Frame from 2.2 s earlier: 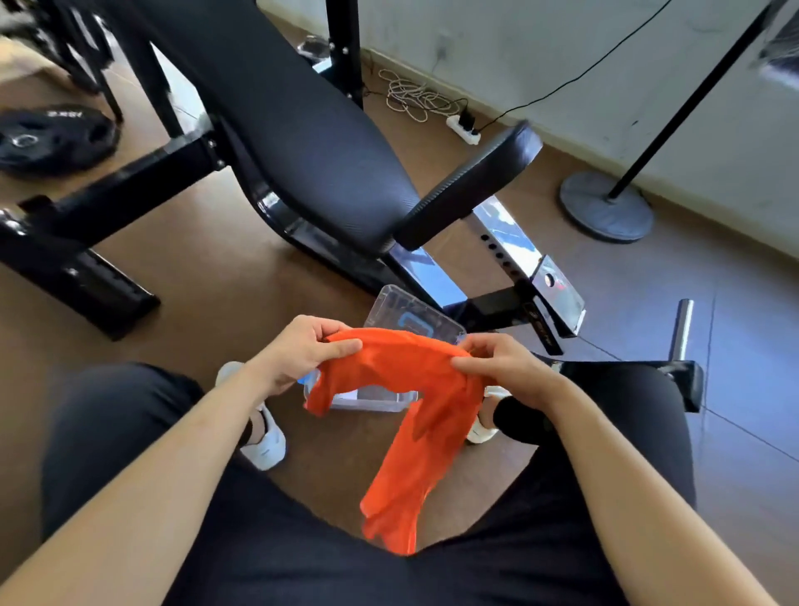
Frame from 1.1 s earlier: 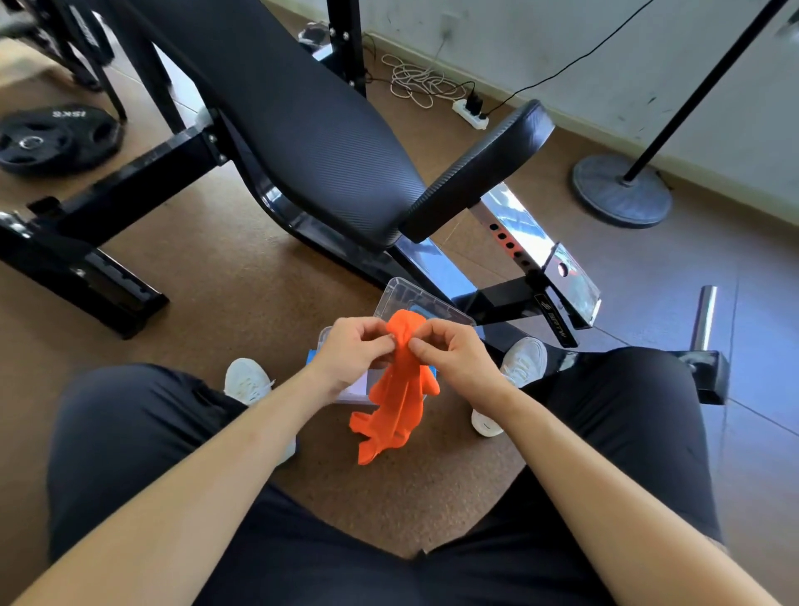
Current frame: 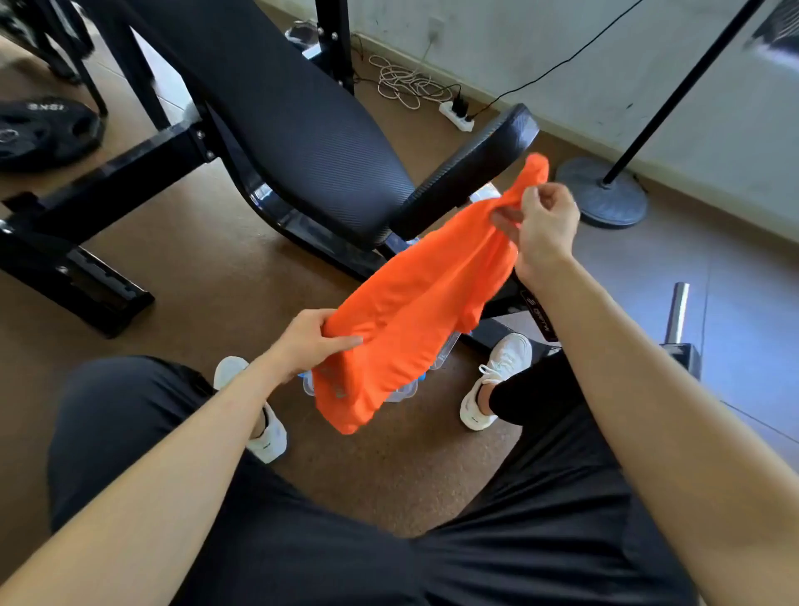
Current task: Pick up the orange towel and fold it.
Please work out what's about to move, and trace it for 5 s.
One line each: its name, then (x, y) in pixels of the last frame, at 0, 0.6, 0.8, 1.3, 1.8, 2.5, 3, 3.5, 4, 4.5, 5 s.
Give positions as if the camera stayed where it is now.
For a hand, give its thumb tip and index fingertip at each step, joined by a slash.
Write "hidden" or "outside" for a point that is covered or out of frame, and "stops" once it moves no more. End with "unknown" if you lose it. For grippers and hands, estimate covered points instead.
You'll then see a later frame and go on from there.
orange cloth (towel / tank top): (418, 300) (377, 374) (399, 351) (381, 332) (382, 369) (429, 327) (426, 333) (422, 298) (419, 229) (398, 223) (417, 299)
left hand: (364, 340)/(359, 327) (360, 360)/(341, 355) (340, 346)/(315, 346) (364, 317)/(360, 275) (387, 346)/(384, 307) (329, 326)/(336, 321) (335, 316)/(336, 297) (296, 202)/(291, 204) (278, 3)/(273, 17) (294, 36)/(288, 57) (420, 164)/(418, 181)
right hand: (531, 193)/(526, 197) (406, 307)/(414, 314) (458, 281)/(464, 296) (422, 345)/(417, 322) (398, 312)/(397, 311) (504, 255)/(504, 254) (511, 262)/(513, 266) (537, 190)/(542, 192) (601, 42)/(609, 47) (529, 73)/(550, 78) (446, 155)/(452, 173)

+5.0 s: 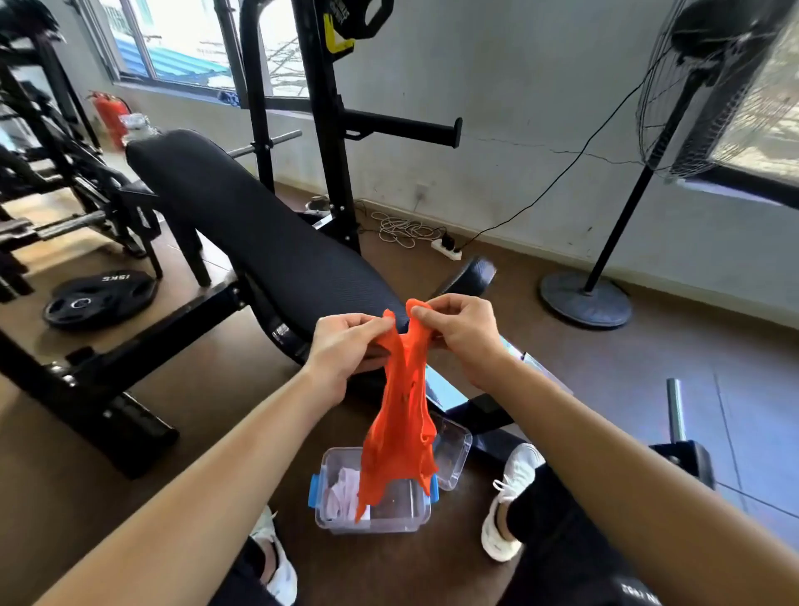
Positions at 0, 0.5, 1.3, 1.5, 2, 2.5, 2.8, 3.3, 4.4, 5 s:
orange cloth (towel / tank top): (401, 419) (417, 439) (448, 416) (453, 415) (422, 398) (414, 380) (424, 381) (390, 414) (424, 395) (417, 363)
left hand: (393, 318)/(393, 329) (399, 345)/(430, 361) (446, 425)/(436, 409) (429, 417)/(408, 408) (399, 304)/(386, 306) (378, 294)/(377, 281) (387, 287)/(378, 284) (418, 275)/(418, 278) (393, 399)/(388, 400) (448, 403)/(413, 382)
right hand: (412, 309)/(420, 319) (415, 386)/(419, 359) (466, 346)/(461, 339) (481, 348)/(476, 343) (462, 336)/(468, 335) (456, 293)/(457, 290) (462, 288)/(463, 285) (423, 296)/(424, 289) (474, 283)/(465, 259) (444, 277)/(426, 257)

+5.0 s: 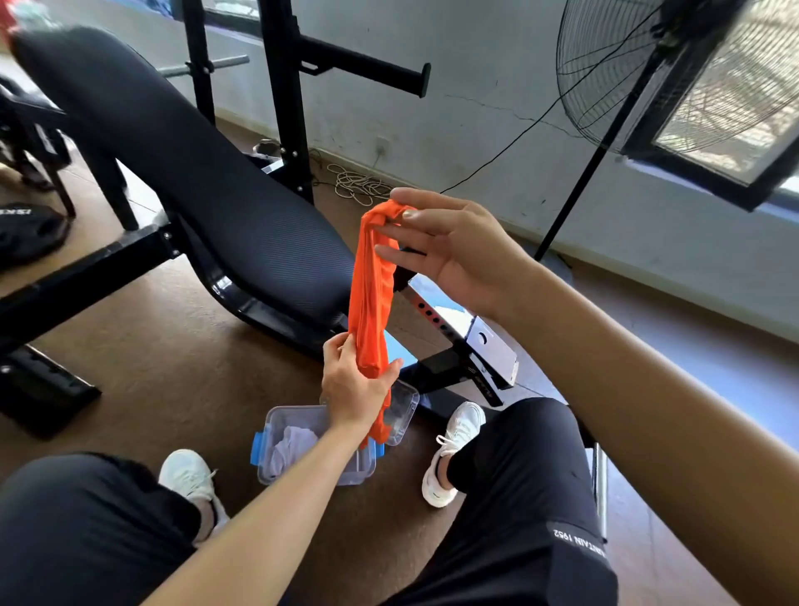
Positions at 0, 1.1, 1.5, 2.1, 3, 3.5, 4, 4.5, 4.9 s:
orange cloth (towel / tank top): (371, 319) (346, 344) (351, 356) (387, 329) (340, 379) (322, 421) (343, 422) (347, 444) (362, 410)
left hand: (400, 361)/(365, 340) (314, 377)/(308, 363) (326, 382)/(318, 371) (356, 385)/(351, 378) (311, 365)/(322, 373) (319, 367)/(331, 366) (322, 385)/(305, 379) (331, 403)/(334, 391) (370, 424)/(356, 368)
right hand: (405, 225)/(387, 202) (438, 249)/(436, 242) (446, 250)/(440, 242) (452, 209)/(447, 203) (441, 321)/(435, 318) (358, 383)/(350, 382) (358, 409)/(357, 372) (359, 421)/(364, 406) (367, 377)/(372, 360)

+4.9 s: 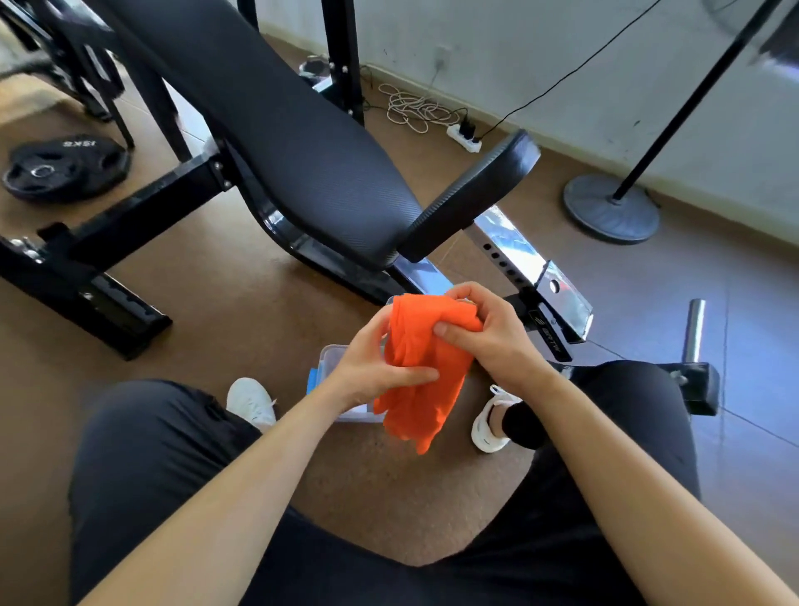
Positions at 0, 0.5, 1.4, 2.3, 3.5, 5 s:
orange cloth (towel / tank top): (426, 362) (471, 332) (413, 366) (431, 391) (386, 387) (413, 358)
left hand: (434, 377)/(418, 316) (437, 366)/(440, 357) (405, 352)/(414, 324) (430, 377)/(426, 371) (370, 343)/(386, 365) (395, 358)/(396, 324)
right hand: (434, 327)/(440, 308) (515, 242)/(520, 243) (410, 371)/(415, 324) (435, 360)/(439, 352) (401, 423)/(397, 389) (423, 358)/(432, 321)

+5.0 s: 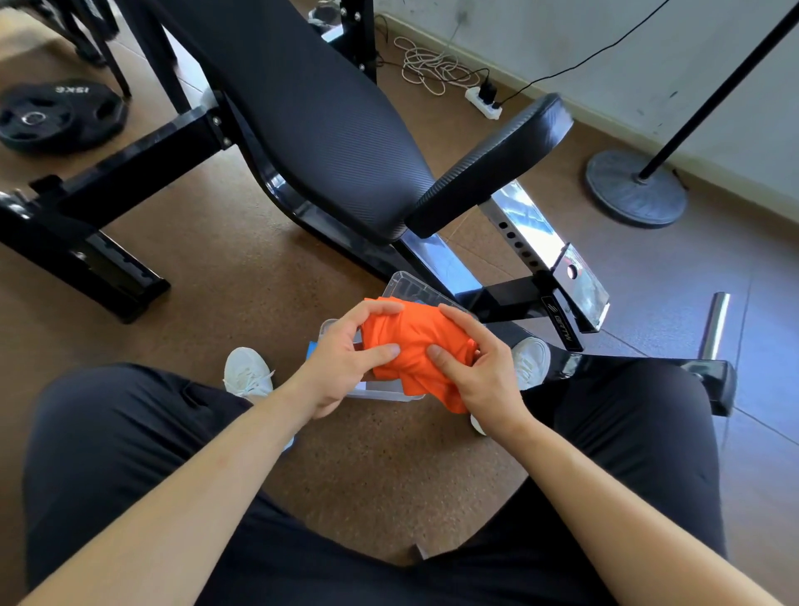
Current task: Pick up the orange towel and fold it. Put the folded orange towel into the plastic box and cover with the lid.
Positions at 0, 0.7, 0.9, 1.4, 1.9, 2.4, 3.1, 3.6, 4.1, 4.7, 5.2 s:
orange cloth (towel / tank top): (417, 347) (378, 363) (383, 362) (388, 370) (392, 365) (390, 362) (385, 367) stops
clear plastic lid with blue handle: (415, 292) (415, 292) (415, 292) (415, 292) (415, 292) (419, 305) (377, 307) (371, 352) stops
left hand: (398, 346)/(401, 308) (370, 360)/(370, 343) (373, 361)/(374, 345) (376, 370)/(389, 362) (393, 386)/(392, 362) (379, 376)/(386, 358) (326, 361)/(319, 349) (322, 359)/(315, 355) (322, 370)/(307, 352) (323, 363)/(314, 355) (323, 364)/(315, 354)
right hand: (428, 348)/(440, 308) (389, 371)/(388, 346) (391, 371)/(394, 349) (391, 378)/(390, 365) (464, 325)/(476, 311) (455, 326)/(467, 304) (410, 338)/(410, 327) (410, 407)/(388, 389) (421, 374)/(438, 363) (419, 376)/(433, 371) (421, 374)/(429, 365)

